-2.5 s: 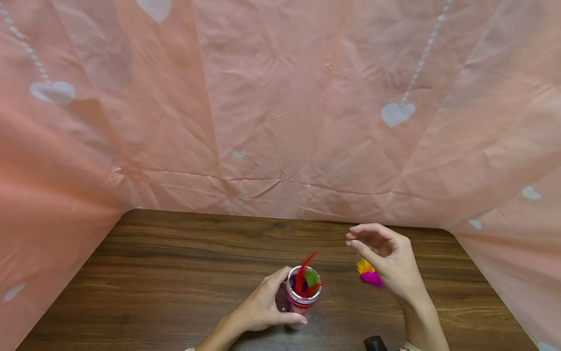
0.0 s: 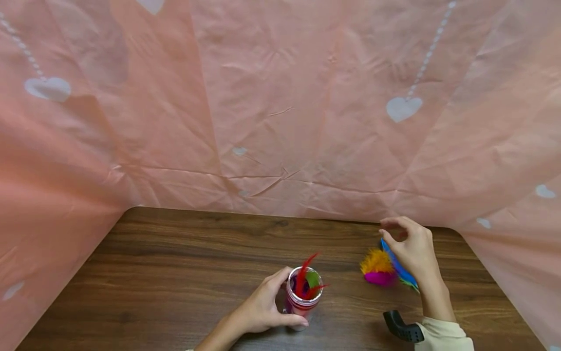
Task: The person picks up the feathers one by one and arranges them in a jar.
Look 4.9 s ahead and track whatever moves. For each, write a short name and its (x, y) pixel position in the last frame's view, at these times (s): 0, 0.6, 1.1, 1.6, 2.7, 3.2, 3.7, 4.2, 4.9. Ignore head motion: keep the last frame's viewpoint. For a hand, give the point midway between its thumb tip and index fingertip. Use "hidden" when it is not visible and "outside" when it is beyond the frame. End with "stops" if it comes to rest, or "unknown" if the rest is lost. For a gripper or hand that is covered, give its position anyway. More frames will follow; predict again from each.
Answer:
long blue feather: (399, 265) (399, 265) (399, 265) (399, 265) (390, 249) (393, 255) (394, 258) (395, 256) (403, 255)
right hand: (386, 228) (388, 229) (389, 232) (388, 237) (389, 242) (391, 244) (395, 240) (398, 237) (408, 232)

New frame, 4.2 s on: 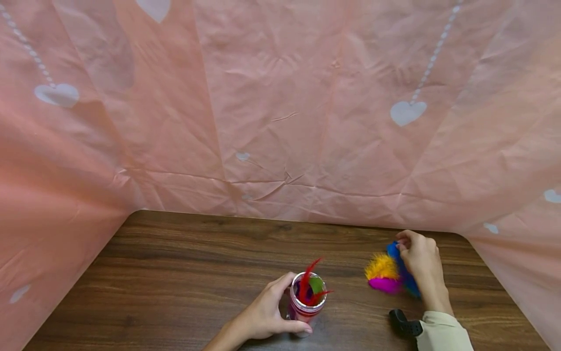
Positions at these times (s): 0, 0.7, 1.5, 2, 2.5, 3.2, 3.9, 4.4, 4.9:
right hand: (403, 241) (413, 237) (427, 234) (428, 232) (428, 232) (429, 235) (431, 232) (432, 230) (430, 228)

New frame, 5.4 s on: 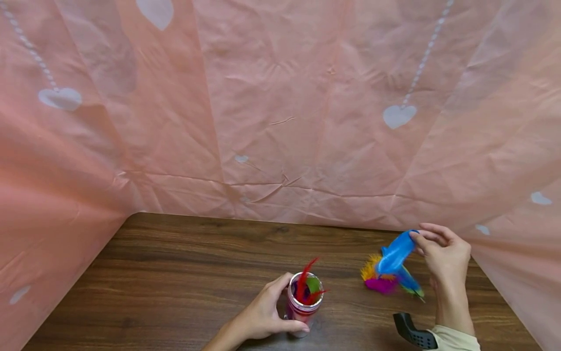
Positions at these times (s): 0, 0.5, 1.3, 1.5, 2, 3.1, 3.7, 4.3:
long blue feather: (395, 253) (392, 252) (388, 251) (388, 250) (382, 249) (369, 253) (354, 254) (342, 252)
right hand: (419, 226) (417, 226) (412, 224) (413, 224) (409, 223) (393, 221) (378, 221) (369, 220)

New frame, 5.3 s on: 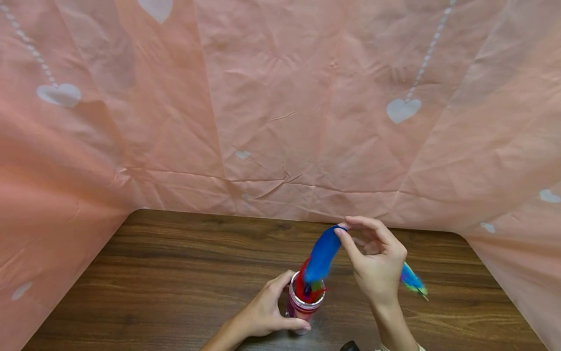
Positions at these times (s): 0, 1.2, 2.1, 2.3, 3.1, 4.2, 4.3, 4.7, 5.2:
long blue feather: (323, 254) (312, 280) (310, 287) stops
right hand: (347, 224) (318, 249) (328, 246) (341, 236) (368, 230) (387, 224) (388, 225) (390, 231) (391, 245)

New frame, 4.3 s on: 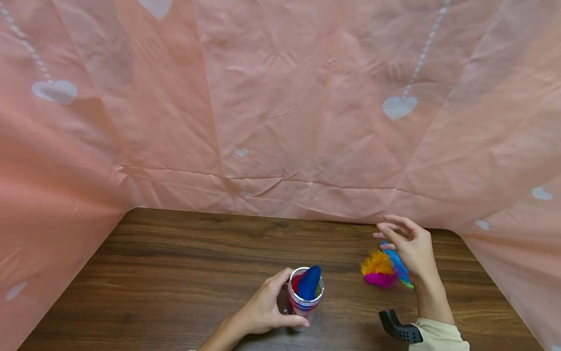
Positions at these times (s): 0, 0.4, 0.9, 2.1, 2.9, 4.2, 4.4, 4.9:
fluffy orange feather: (376, 264) (376, 264) (376, 264) (376, 264) (375, 261) (378, 252) (379, 252) (380, 246)
right hand: (385, 222) (387, 228) (388, 242) (388, 251) (392, 252) (395, 242) stops

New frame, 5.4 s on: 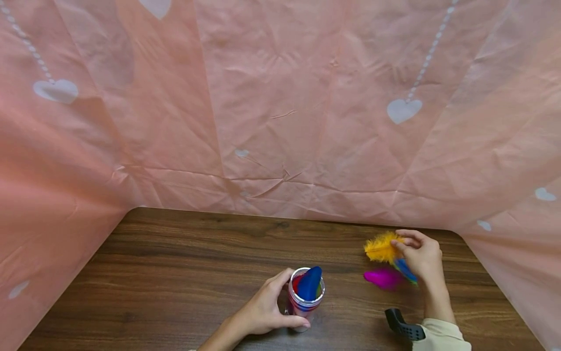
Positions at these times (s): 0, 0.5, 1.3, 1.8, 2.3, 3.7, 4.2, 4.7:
fluffy orange feather: (383, 249) (387, 249) (390, 247) (387, 245) (381, 242) (370, 244) stops
right hand: (399, 237) (402, 234) (399, 231) (396, 227) (389, 224) (377, 223) stops

